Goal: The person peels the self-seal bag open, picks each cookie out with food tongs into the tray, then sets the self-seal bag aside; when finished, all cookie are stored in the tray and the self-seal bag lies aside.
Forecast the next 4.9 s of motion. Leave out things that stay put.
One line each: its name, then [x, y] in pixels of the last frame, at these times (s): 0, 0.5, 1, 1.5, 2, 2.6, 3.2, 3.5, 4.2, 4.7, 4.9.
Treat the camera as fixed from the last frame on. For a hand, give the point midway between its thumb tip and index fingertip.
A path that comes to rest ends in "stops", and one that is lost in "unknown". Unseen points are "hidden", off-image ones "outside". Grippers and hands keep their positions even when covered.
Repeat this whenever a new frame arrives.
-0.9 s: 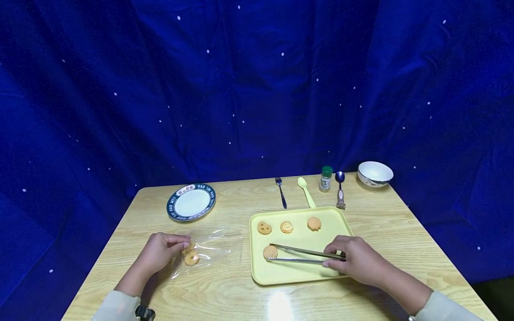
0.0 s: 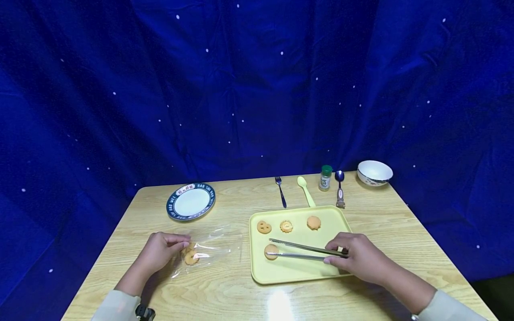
metal food tongs: [308, 251] [283, 239] [245, 246] [256, 241] [273, 240] [238, 248] [225, 251] [225, 253] [234, 248] [228, 252] [230, 250]
right hand: [324, 251] [300, 240] [263, 242] [274, 239] [290, 238] [256, 243] [242, 247] [242, 249] [251, 247] [246, 248] [247, 247]

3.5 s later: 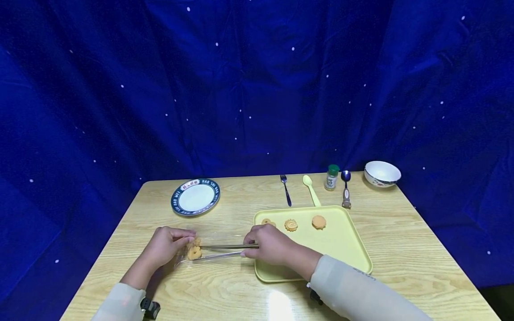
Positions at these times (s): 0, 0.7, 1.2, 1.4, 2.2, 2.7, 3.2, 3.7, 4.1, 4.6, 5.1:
metal food tongs: [230, 251] [239, 246] [233, 249] [234, 247] [281, 240] [324, 245] [338, 254] [337, 252] [315, 242] [277, 237] [249, 238]
scalloped cookie with center hole: [194, 253] [199, 252] [199, 251] [200, 249] [243, 235] [283, 234] [295, 244] stops
right hand: [247, 246] [256, 245] [251, 246] [251, 245] [299, 240] [342, 247] [354, 256] [353, 254] [333, 244] [296, 237] [268, 237]

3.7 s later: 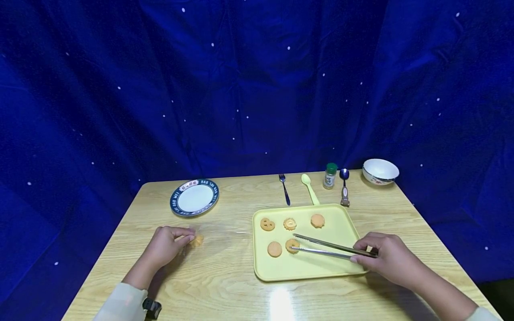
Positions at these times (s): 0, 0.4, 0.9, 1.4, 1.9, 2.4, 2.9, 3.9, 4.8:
metal food tongs: [335, 251] [313, 241] [275, 236] [247, 238] [229, 236] [226, 239] [225, 241] [272, 236] [350, 250]
swirled flower-shaped cookie: [198, 241] [198, 241] [198, 241] [198, 241] [198, 241] [198, 240] [197, 242] [239, 232] [309, 236]
right hand: [351, 252] [332, 242] [294, 236] [266, 237] [248, 233] [244, 237] [242, 238] [291, 237] [369, 254]

